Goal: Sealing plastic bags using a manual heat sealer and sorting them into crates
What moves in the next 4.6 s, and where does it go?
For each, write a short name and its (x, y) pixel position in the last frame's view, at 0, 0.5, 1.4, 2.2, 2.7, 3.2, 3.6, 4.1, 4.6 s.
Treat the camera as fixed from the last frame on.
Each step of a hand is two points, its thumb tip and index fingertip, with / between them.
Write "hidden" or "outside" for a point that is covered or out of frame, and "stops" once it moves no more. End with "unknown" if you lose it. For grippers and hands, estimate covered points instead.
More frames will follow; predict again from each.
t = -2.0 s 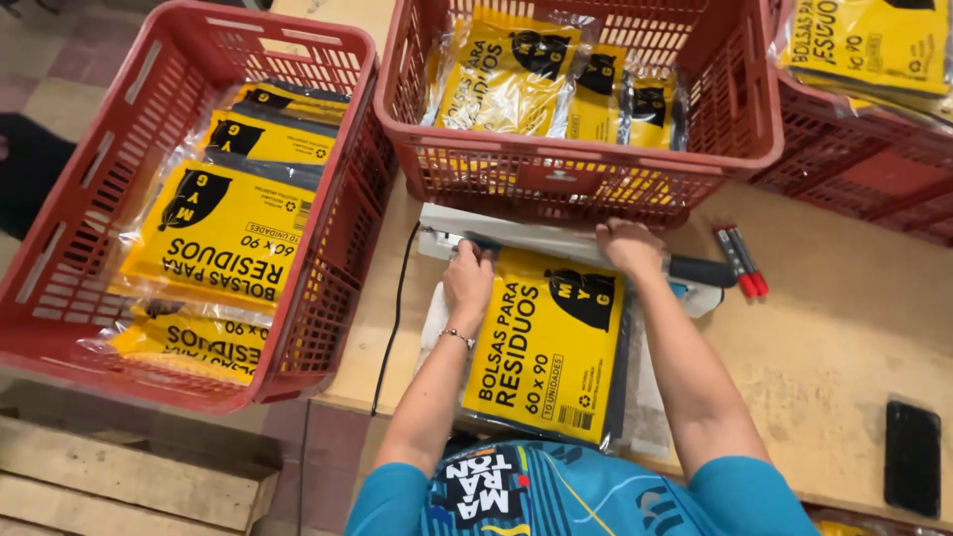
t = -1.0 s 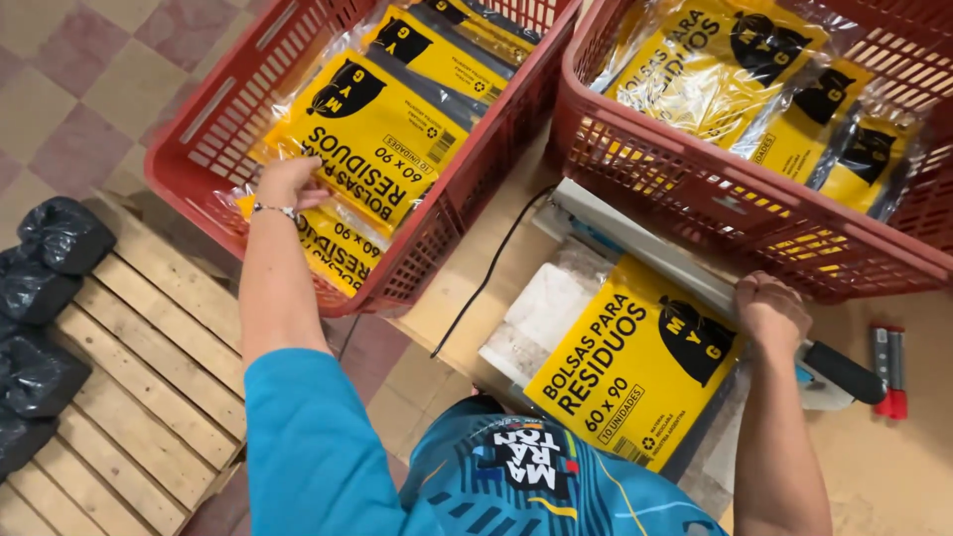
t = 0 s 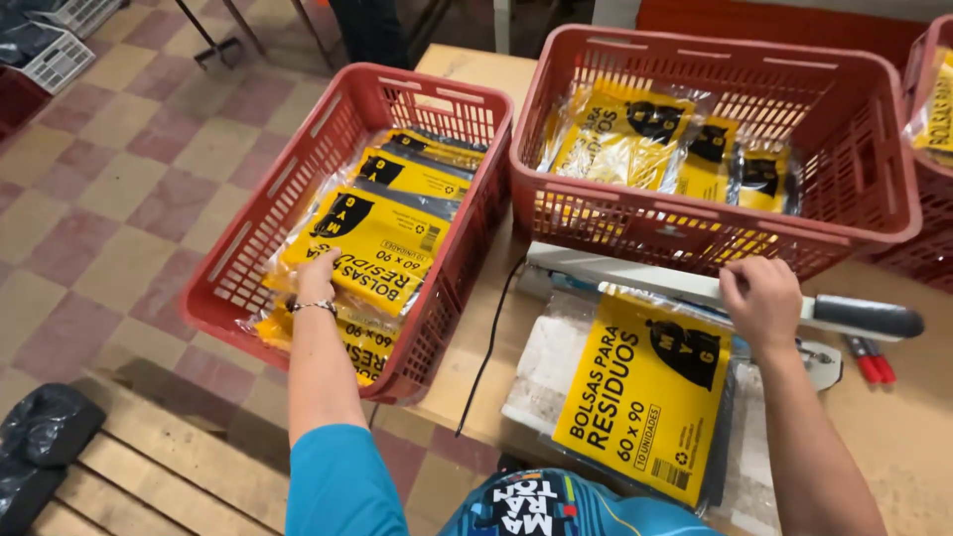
heat sealer lever with black handle: (715, 289) (736, 290) stops
yellow pack of trash bags: (648, 395) (650, 392) (635, 400) (612, 263) (628, 144) stops
yellow pack of trash bags: (365, 246) (361, 241) (333, 247) (336, 252) (347, 250) (372, 174) (639, 361) (661, 430) (651, 420)
left hand: (338, 250)/(331, 263) (329, 215)/(317, 211) (323, 222)/(308, 207) (325, 225)/(310, 213) (323, 219)/(307, 208) (386, 143)/(350, 111) (618, 331)/(612, 303) (607, 358)/(593, 351) (600, 318)/(594, 318)
right hand: (725, 275)/(725, 280) (689, 401)/(754, 411) (677, 386)/(748, 385) (693, 254)/(711, 241) (714, 123)/(739, 97) (580, 286)/(567, 272) (675, 361)/(679, 350) (732, 413)/(757, 401) (750, 359)/(748, 358)

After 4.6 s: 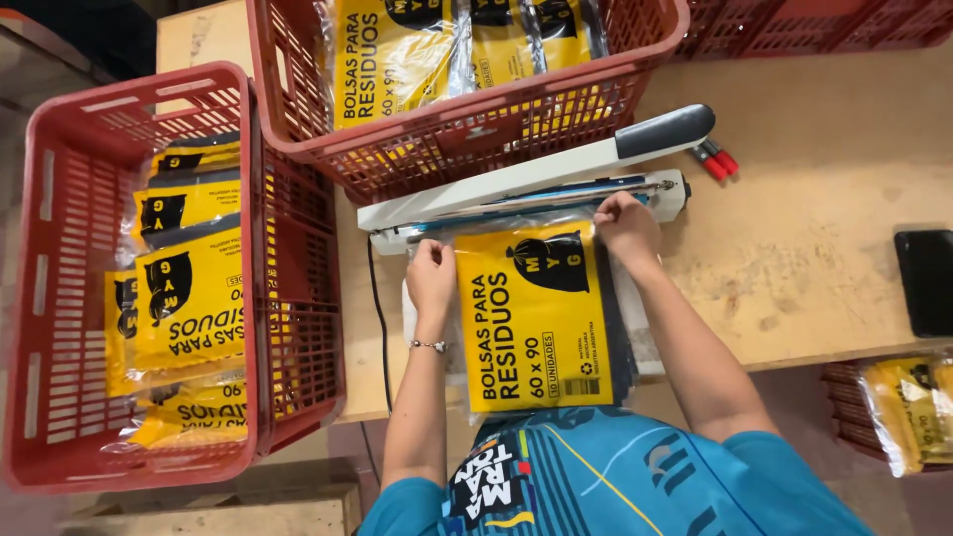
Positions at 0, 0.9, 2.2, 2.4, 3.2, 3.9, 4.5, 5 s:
heat sealer lever with black handle: (536, 173) (531, 171) (528, 192) (529, 194) (524, 189) stops
yellow pack of trash bags: (536, 316) (531, 296) (523, 289) (527, 292) (530, 298) (452, 323) (458, 337) (425, 345)
left hand: (449, 249)/(446, 251) (440, 231)/(437, 237) (486, 273)/(468, 276) (493, 274)/(474, 277) (492, 286)/(479, 286) (422, 347)/(406, 322) (324, 313)/(323, 309) (264, 327)/(279, 325)
right hand: (597, 215)/(597, 215) (526, 142)/(546, 142) (541, 165)/(555, 164) (540, 164)/(554, 164) (547, 179)/(547, 179) (510, 309)/(513, 269) (514, 319)/(511, 316) (482, 325)/(473, 320)

